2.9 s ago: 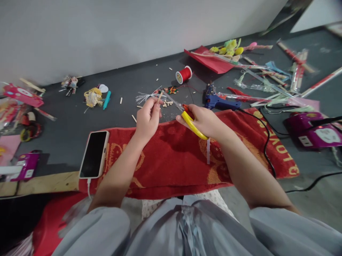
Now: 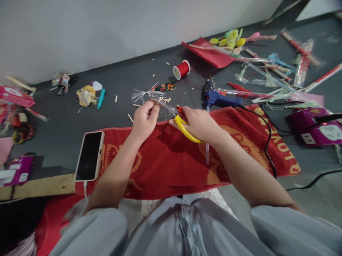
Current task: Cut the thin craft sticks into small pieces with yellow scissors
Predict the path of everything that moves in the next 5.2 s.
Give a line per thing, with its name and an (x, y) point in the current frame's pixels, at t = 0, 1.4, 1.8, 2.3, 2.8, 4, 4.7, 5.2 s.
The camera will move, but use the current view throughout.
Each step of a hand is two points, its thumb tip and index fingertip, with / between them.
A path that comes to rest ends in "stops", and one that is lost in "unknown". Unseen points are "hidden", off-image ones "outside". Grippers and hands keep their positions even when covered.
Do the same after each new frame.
yellow and red handled scissors: (177, 117) (176, 110) (175, 109) (177, 106) (177, 112) (173, 116) (155, 108) (170, 96)
long thin wooden stick: (149, 112) (127, 104) (127, 103) (129, 100) (144, 110) (141, 120) (118, 111) (136, 84)
left hand: (162, 103)/(156, 115) (198, 141)/(176, 108) (196, 137)/(176, 107) (194, 138)/(173, 102) (153, 107)/(153, 97) (153, 107)/(157, 109) (133, 101)/(138, 95) (177, 118)/(157, 97)
right hand: (166, 121)/(181, 120) (164, 112)/(170, 123) (163, 111)/(171, 123) (166, 109)/(172, 121) (168, 115)/(179, 114) (163, 120)/(177, 122) (144, 114)/(158, 121) (160, 102)/(160, 116)

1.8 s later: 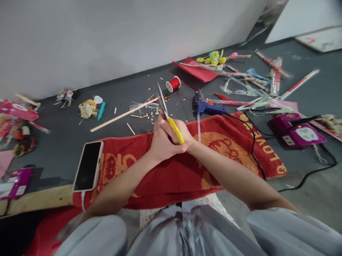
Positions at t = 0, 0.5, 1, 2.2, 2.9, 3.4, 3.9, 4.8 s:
yellow and red handled scissors: (168, 119) (170, 116) (171, 121) (167, 125) (151, 118) (163, 108) (163, 112) (163, 113)
long thin wooden stick: (126, 114) (127, 112) (140, 120) (138, 129) (118, 122) (133, 98) hidden hidden
left hand: (188, 143)/(170, 116) (186, 144)/(166, 113) (148, 118)/(148, 109) (149, 118)/(152, 119) (131, 113)/(136, 107) (170, 127)/(152, 108) (181, 143)/(159, 111) (180, 142)/(159, 112)
right hand: (157, 121)/(165, 131) (160, 119)/(166, 129) (162, 124)/(173, 123) (158, 128)/(171, 130) (141, 123)/(154, 129) (155, 113)/(156, 125) unknown

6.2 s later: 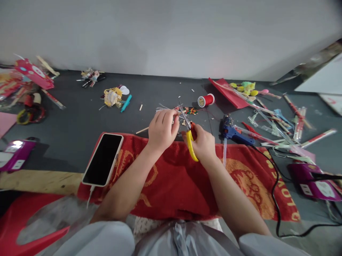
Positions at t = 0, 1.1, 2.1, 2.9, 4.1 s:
right hand: (181, 131)/(189, 135) (182, 134)/(188, 143) (185, 134)/(186, 143) (184, 133)/(184, 143) (183, 134)/(187, 144)

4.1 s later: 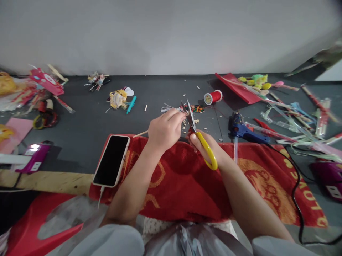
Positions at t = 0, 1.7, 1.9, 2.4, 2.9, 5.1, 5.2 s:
yellow and red handled scissors: (196, 132) (207, 125) (206, 126) (203, 122) (203, 123) (200, 123) (199, 123)
long thin wooden stick: (160, 125) (177, 103) (176, 103) (174, 102) (172, 104) hidden (168, 103)
left hand: (182, 117)/(184, 116) (229, 151)/(199, 115) (226, 151)/(201, 114) (216, 141)/(199, 112) (219, 145)/(196, 113) (216, 140)/(198, 120) (218, 140)/(199, 120)
right hand: (190, 134)/(195, 144) (194, 137)/(183, 125) unknown

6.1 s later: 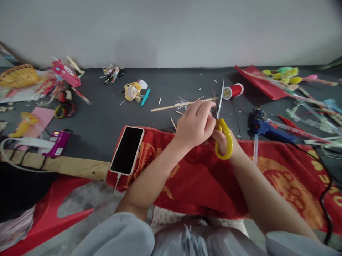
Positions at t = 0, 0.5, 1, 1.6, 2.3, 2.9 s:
yellow and red handled scissors: (220, 120) (217, 122) (218, 123) (212, 124) (211, 124) (215, 124)
long thin wooden stick: (184, 105) (183, 111) (181, 112) (178, 114) (177, 116) (179, 117)
left hand: (206, 114)/(214, 108) (200, 110)/(205, 102) (202, 106)/(203, 107) (200, 107)/(198, 110) (199, 107)/(199, 109) (204, 107)/(200, 111)

